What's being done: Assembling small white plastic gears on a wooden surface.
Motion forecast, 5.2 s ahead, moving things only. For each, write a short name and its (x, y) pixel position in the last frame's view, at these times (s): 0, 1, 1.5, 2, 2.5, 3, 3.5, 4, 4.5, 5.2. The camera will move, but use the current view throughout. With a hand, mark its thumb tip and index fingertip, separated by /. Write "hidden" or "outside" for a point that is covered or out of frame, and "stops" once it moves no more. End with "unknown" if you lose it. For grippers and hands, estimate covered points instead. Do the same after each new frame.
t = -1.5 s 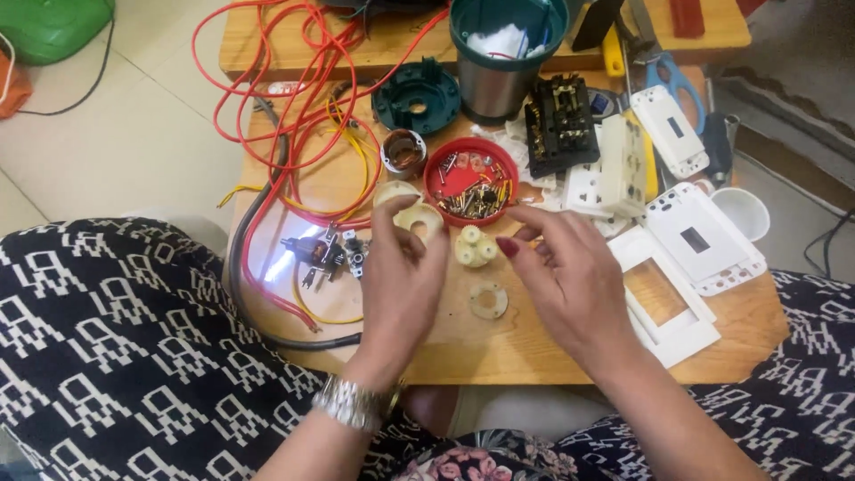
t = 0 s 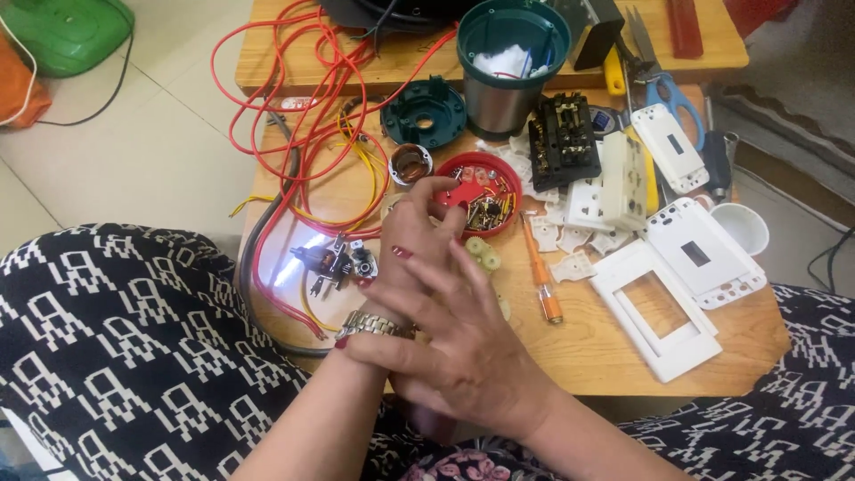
left hand: (456, 215)/(454, 186) (429, 220)/(427, 199) (435, 228)/(436, 205) (427, 227)/(426, 208) (432, 234)/(439, 212) (431, 240)/(435, 220) (431, 247)/(439, 225) (428, 235)/(430, 215) (429, 231)/(434, 214) (476, 274)/(461, 226)
right hand: (380, 368)/(349, 341) (394, 350)/(356, 301) (394, 355)/(364, 318) (383, 381)/(360, 342) (370, 384)/(365, 349) (392, 359)/(364, 350) (365, 378)/(361, 362) (391, 356)/(361, 350) (372, 376)/(365, 341) (531, 251)/(523, 229)

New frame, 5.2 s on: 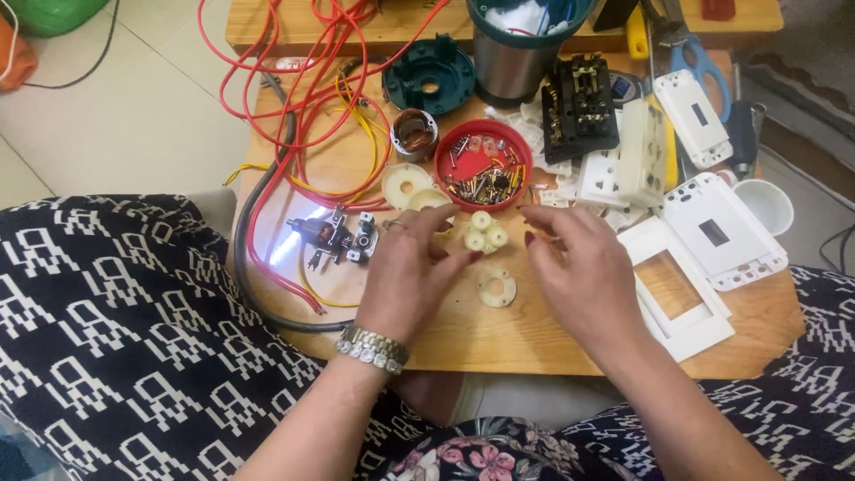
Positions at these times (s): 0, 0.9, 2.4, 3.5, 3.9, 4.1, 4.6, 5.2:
flat white plastic ring plate with holes: (496, 289) (496, 289) (496, 289) (499, 292) (509, 297) (509, 298) (513, 300) (517, 273)
left hand: (474, 261)/(459, 210) (484, 270)/(472, 219) (457, 267)/(457, 264) (481, 292)/(473, 270) (490, 294)/(475, 276) (490, 294)/(475, 279) (507, 316)/(493, 274) (485, 275)/(485, 261)
right hand: (532, 238)/(524, 215) (526, 262)/(516, 235) (541, 255)/(533, 248) (517, 275)/(518, 264) (521, 279)/(521, 269) (525, 279)/(520, 271) (530, 293)/(523, 282) (549, 259)/(536, 271)

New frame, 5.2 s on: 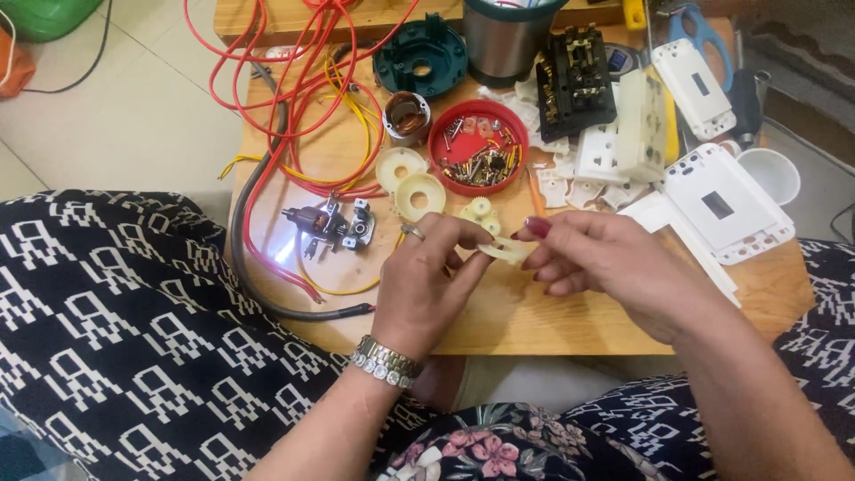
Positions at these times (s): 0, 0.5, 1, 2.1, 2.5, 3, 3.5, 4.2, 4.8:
flat white plastic ring plate with holes: (509, 249) (500, 218) (493, 220) stops
white plastic gear cluster: (480, 216) (480, 216) (480, 216) (482, 232) stops
left hand: (482, 258)/(481, 244) (492, 256)/(483, 191) (502, 252)/(482, 195) (496, 248)/(480, 199) (487, 245)/(481, 188) (487, 248)/(482, 184) (491, 254)/(483, 196) stops
right hand: (548, 240)/(535, 254) (523, 221)/(524, 204) (512, 217)/(515, 207) (526, 230)/(518, 217) (524, 237)/(517, 223) (529, 232)/(521, 223) (519, 238)/(516, 211) (512, 244)/(512, 218) (520, 241)/(517, 217)

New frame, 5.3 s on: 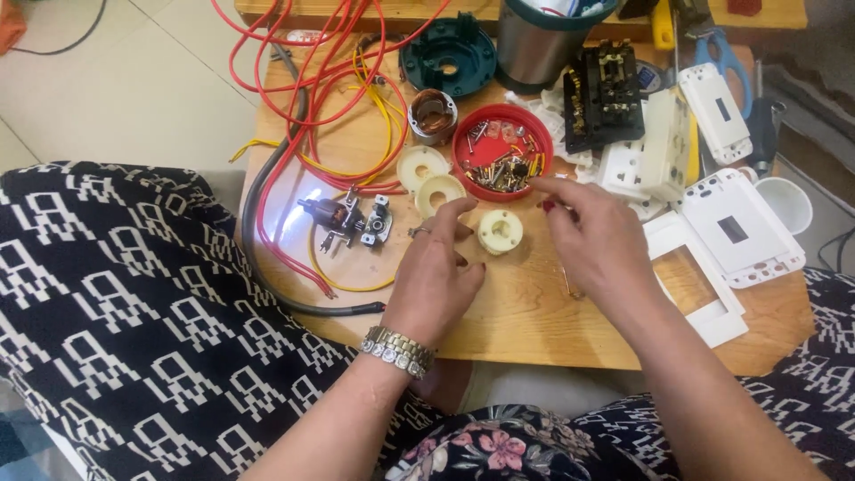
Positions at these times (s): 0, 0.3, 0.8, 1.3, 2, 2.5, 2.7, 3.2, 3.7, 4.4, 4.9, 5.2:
flat white plastic ring plate with holes: (500, 230) (500, 230) (494, 239) (483, 245) (494, 241) stops
white plastic gear cluster: (498, 242) (498, 242) (493, 250) (482, 256) (493, 252) stops
red dish of screws: (502, 152) (501, 151) (506, 162) (501, 175) (504, 169) stops
left hand: (478, 267)/(470, 200) (512, 270)/(495, 187) (505, 261)/(489, 199) (498, 266)/(475, 204) (508, 265)/(489, 197) (506, 266)/(486, 194) (504, 263)/(486, 192) (502, 268)/(483, 188) (510, 271)/(471, 191) (508, 277)/(477, 209) (499, 279)/(478, 211) (509, 275)/(484, 213)
right hand: (553, 208)/(531, 185) (550, 195)/(519, 187) (570, 181)/(558, 161) (556, 167)/(553, 144) (561, 174)/(573, 139) (552, 189)/(564, 161) (549, 196)/(533, 190) (552, 200)/(517, 197) (554, 195)/(523, 188) (529, 195)/(524, 190) (525, 203)/(523, 203) (515, 201)/(520, 204)

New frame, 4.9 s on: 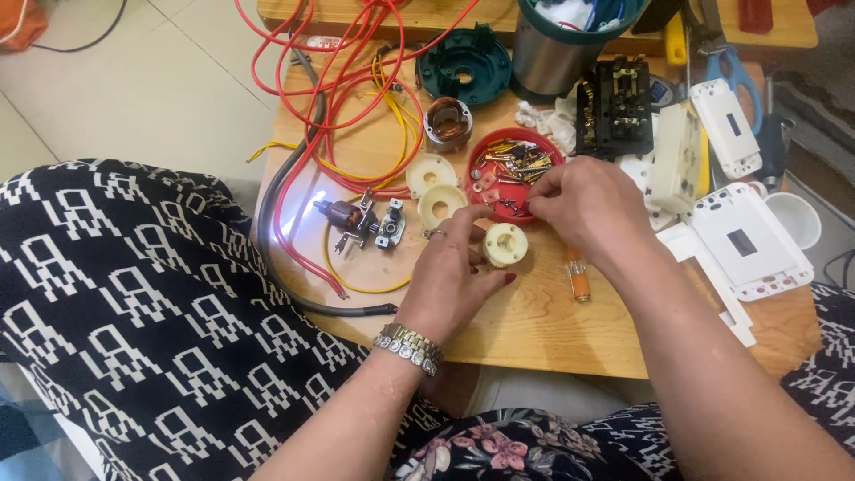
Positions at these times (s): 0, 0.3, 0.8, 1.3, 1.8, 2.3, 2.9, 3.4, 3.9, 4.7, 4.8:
left hand: (510, 281)/(491, 213) (520, 278)/(497, 215) (520, 264)/(504, 218) (516, 267)/(505, 223) stops
right hand: (537, 206)/(535, 206) (527, 204)/(532, 207) (542, 193)/(545, 195) (550, 227)/(549, 225) (530, 229)/(536, 235) (537, 229)/(539, 230) (530, 230)/(535, 233) stops

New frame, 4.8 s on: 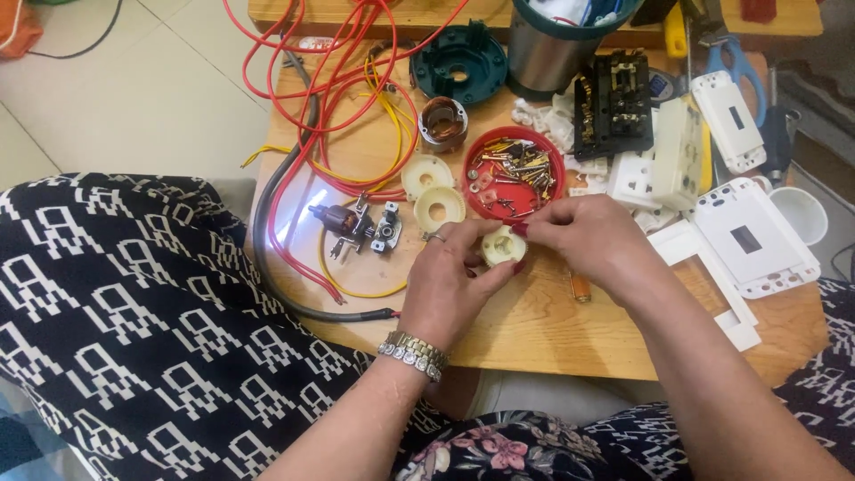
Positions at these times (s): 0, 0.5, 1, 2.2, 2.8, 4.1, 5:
right hand: (524, 233)/(527, 236) (522, 243)/(526, 236) (523, 235)/(528, 238) (514, 235)/(521, 231) (523, 235)/(526, 232) (525, 226)/(527, 228) (541, 203)/(520, 192)

